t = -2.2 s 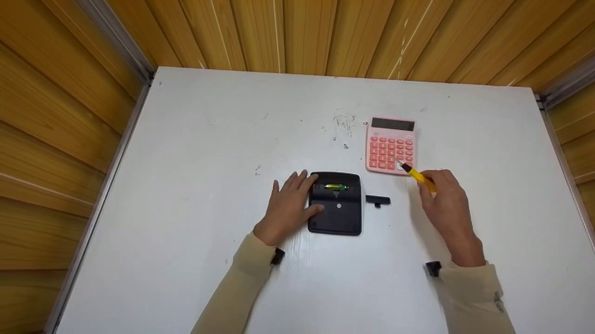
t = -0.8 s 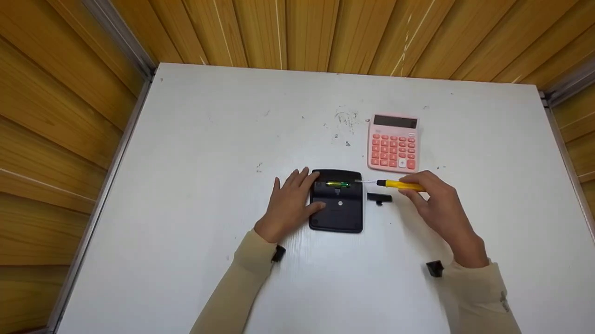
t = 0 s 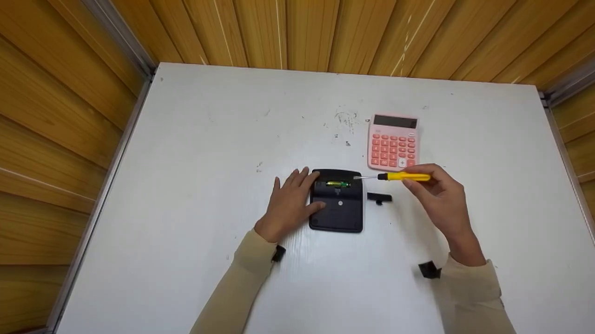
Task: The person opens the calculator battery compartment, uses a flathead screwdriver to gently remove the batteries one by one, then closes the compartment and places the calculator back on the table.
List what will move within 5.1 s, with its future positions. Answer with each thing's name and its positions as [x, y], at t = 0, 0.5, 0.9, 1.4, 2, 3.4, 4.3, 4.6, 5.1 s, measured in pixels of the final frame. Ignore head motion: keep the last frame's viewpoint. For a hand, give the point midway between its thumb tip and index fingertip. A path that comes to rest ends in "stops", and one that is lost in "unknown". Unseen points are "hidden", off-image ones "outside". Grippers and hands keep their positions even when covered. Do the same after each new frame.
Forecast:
yellow-handled flathead screwdriver: [391, 176] [389, 175] [388, 174] [373, 174] [370, 174] [380, 178] [363, 176] [362, 171] [372, 171]
right hand: [411, 179] [416, 173] [414, 172] [391, 172] [384, 175] [405, 176] [371, 178] [369, 169] [385, 169]

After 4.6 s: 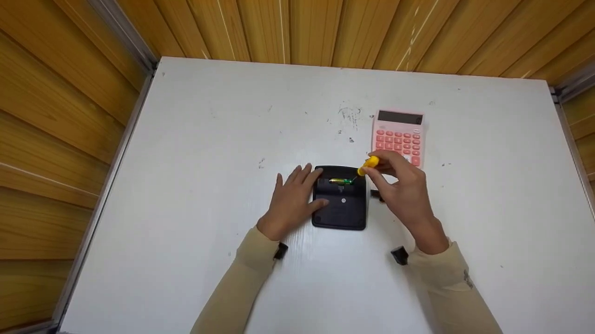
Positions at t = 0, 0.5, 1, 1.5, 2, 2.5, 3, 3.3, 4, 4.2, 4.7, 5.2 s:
yellow-handled flathead screwdriver: [365, 168] [376, 168] [379, 171] [383, 171] [383, 170] [365, 166] [365, 165] [365, 166] [365, 165] [366, 165] [379, 168] [383, 169]
right hand: [373, 167] [389, 166] [400, 168] [407, 167] [405, 166] [370, 163] [371, 159] [370, 161] [370, 162] [373, 161] [395, 163] [407, 164]

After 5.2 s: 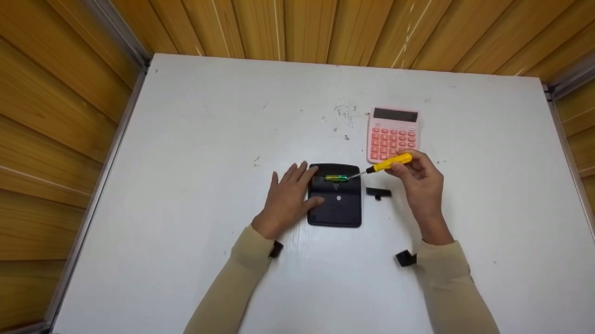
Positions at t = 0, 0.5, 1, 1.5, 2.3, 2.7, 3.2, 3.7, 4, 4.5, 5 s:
yellow-handled flathead screwdriver: [378, 167] [380, 168] [380, 168] [377, 167] [378, 166] [379, 167] [398, 162] [438, 154] [456, 155] [461, 161] [449, 162]
right hand: [402, 161] [405, 162] [404, 162] [400, 163] [400, 160] [402, 160] [421, 156] [462, 161] [477, 161] [479, 167] [462, 172]

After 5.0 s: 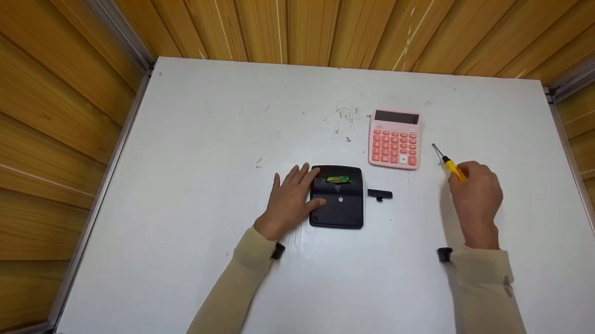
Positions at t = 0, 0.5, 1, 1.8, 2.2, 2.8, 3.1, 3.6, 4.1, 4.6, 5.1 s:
right hand: [463, 173] [456, 174] [452, 167] [409, 165] [380, 177] [360, 183] [353, 183] [347, 183] [346, 183] [349, 184] [352, 185]

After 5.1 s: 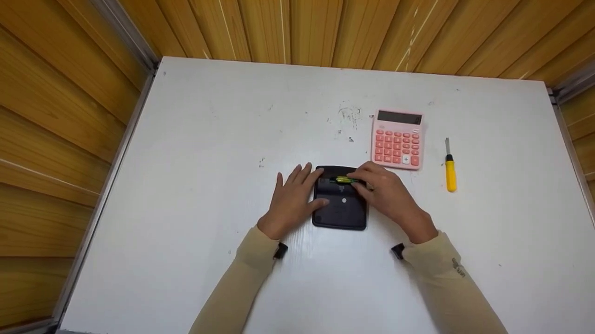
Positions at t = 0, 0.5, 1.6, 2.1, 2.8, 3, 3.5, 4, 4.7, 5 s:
green and gold battery: [348, 180] [348, 177] [345, 128] [335, 120] [329, 123] stops
right hand: [355, 185] [356, 182] [352, 133] [342, 124] [335, 125] [336, 128] [337, 131] [336, 130] [341, 129] [353, 133]

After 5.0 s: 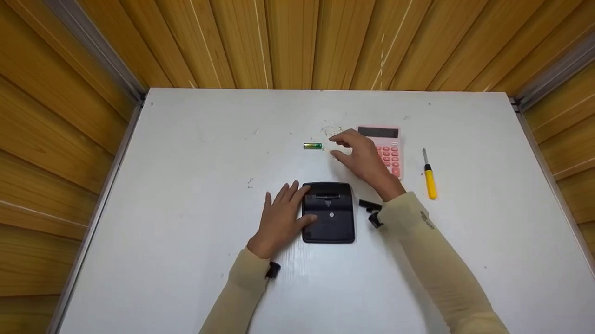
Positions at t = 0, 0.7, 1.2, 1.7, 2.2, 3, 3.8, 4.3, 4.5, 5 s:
black battery cover: [370, 205] [370, 205] [371, 203] [370, 199] [369, 199] [363, 189] [328, 193] [323, 197] stops
right hand: [335, 150] [366, 199] [373, 210] [376, 205] [377, 207] [370, 197] [342, 202] [333, 204] stops

